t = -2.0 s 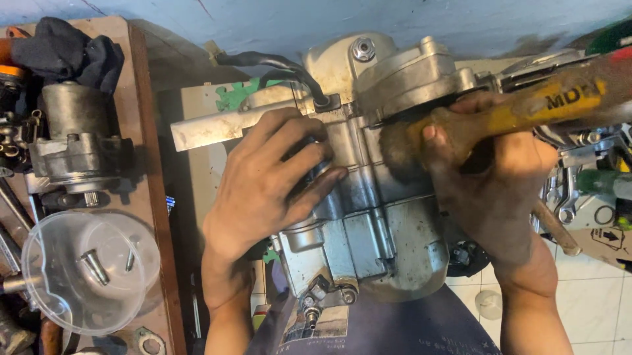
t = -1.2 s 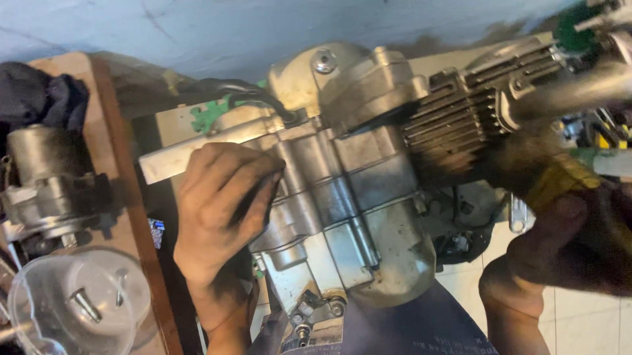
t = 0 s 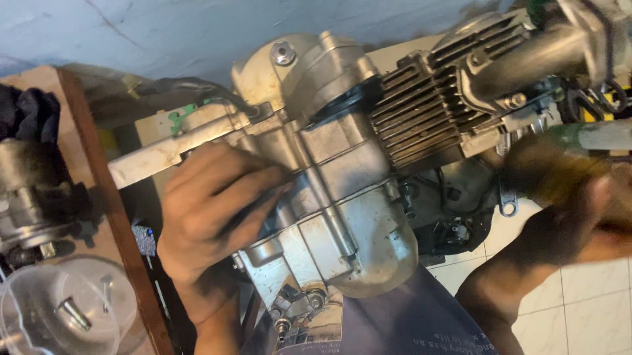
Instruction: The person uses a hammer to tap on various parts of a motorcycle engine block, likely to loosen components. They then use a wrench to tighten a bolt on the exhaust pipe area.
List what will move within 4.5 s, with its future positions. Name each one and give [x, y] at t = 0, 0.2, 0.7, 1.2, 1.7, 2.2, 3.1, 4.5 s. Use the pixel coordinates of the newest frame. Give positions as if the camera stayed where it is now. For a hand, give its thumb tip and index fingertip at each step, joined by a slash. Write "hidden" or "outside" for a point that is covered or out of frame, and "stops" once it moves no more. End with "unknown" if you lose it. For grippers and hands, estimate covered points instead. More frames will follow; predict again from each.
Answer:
yellow-handled brush: [578, 187] [477, 245] [476, 223] [481, 206] [476, 190] [486, 179] [551, 128] hidden
left hand: [285, 187]/[284, 172] [323, 257]/[314, 231] [309, 236]/[300, 220] [322, 245]/[316, 223] [338, 245]/[341, 213] [331, 246]/[346, 223] [335, 185]/[352, 176] [336, 213]/[349, 189]
right hand: [586, 192]/[610, 184] [428, 239]/[444, 204] [421, 201]/[452, 179] [433, 197]/[469, 175] [417, 192]/[446, 173] [442, 170]/[475, 154] [496, 140]/[510, 137] [411, 207]/[413, 187]

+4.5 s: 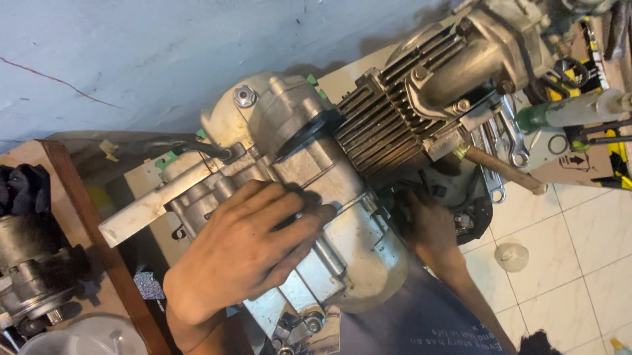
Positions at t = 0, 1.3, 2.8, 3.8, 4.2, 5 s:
combination wrench: hidden hidden [505, 144] [517, 95] [518, 129] [495, 148]
left hand: [309, 243]/[317, 219] [372, 194]/[393, 180] [429, 186]/[461, 104] [435, 184]/[458, 107] [381, 164]/[407, 133] [400, 104]/[429, 65]
right hand: [401, 215]/[400, 195] [400, 221]/[410, 199] [505, 145]/[513, 127] [517, 97]/[537, 81] [512, 141]/[530, 119] [496, 162]/[507, 145]

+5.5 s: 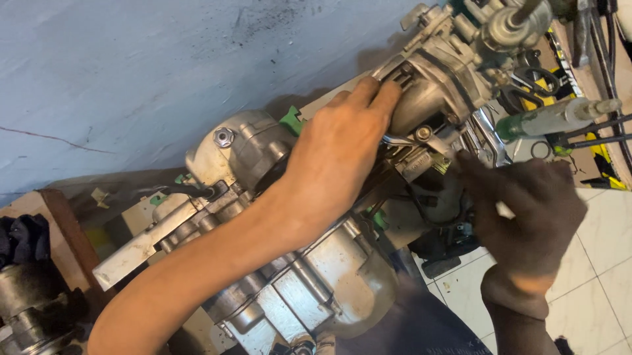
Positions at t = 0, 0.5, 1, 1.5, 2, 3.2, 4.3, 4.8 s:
combination wrench: [454, 158] [469, 109] [446, 177] [436, 178] [472, 171] [442, 192] [506, 146] [449, 191]
left hand: [354, 132]/[384, 83] [335, 142]/[358, 90] [373, 177]/[404, 134] [358, 175]/[416, 130] [394, 152]/[379, 80] [426, 130]/[405, 59] [410, 139]/[406, 82] [418, 140]/[415, 82]
right hand: [473, 184]/[469, 162] [485, 103]/[493, 96] [451, 182]/[461, 167] [442, 198]/[449, 172] [496, 183]/[490, 178] [432, 213]/[456, 200] [552, 137]/[537, 131] [441, 206]/[475, 212]

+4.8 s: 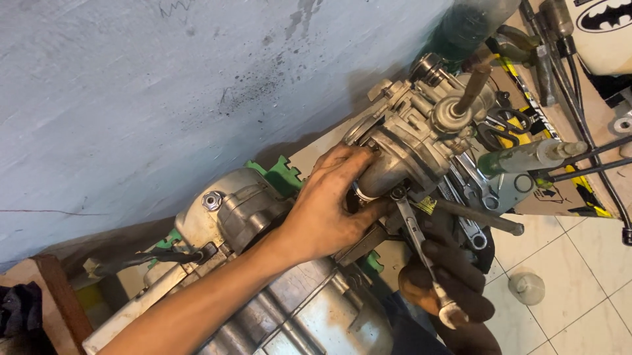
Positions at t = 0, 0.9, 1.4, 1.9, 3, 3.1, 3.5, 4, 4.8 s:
combination wrench: [425, 253] [478, 216] [416, 253] [473, 169] [418, 254] [448, 239] [474, 177] [435, 244] [462, 230]
right hand: [417, 270]/[449, 274] [519, 217]/[510, 206] [407, 256]/[428, 267] [502, 170]/[493, 164] [415, 261]/[443, 255] [461, 241]/[477, 226] [512, 174]/[520, 157] [433, 256]/[438, 239] [478, 237]/[481, 215]

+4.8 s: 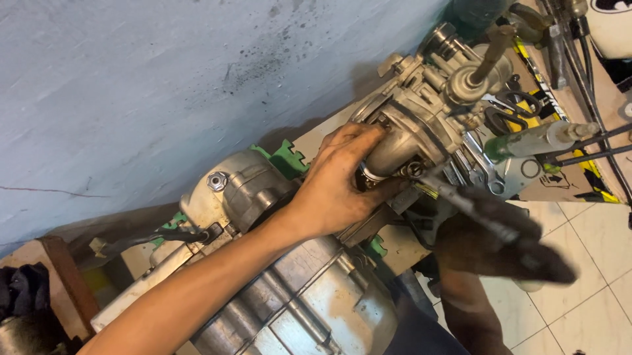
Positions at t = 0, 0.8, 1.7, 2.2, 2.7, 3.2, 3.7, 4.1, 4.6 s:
combination wrench: [474, 212] [429, 222] [462, 210] [462, 199] [478, 159] [474, 207] [471, 204] [474, 199] [474, 147]
right hand: [491, 219]/[493, 197] [428, 241]/[442, 245] [484, 226]/[506, 240] [503, 217]/[557, 231] [512, 156]/[542, 148] [498, 216]/[516, 234] [501, 210]/[520, 228] [491, 197]/[512, 212] [476, 125]/[514, 112]

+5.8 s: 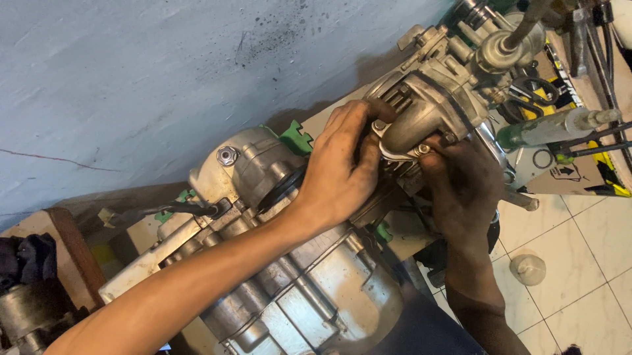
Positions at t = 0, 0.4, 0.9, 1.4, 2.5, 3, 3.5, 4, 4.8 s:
hex flange bolt: [424, 149] [424, 148] [425, 147] [424, 146] [425, 146] [423, 145] [427, 144] [435, 144] [362, 206]
left hand: [370, 140]/[388, 115] [372, 136]/[382, 110] [383, 159]/[374, 109] [383, 167]/[370, 96] [379, 179]/[369, 110] [378, 178]/[364, 111] [377, 183]/[365, 113] [369, 197]/[356, 119] [369, 229]/[373, 190]
right hand: [422, 156]/[432, 147] [425, 153]/[436, 149] [418, 155]/[433, 149] [413, 153]/[432, 146] [410, 156]/[439, 147] [404, 152]/[436, 148] [419, 155]/[438, 142] [418, 146]/[442, 147] [383, 200]/[395, 190]

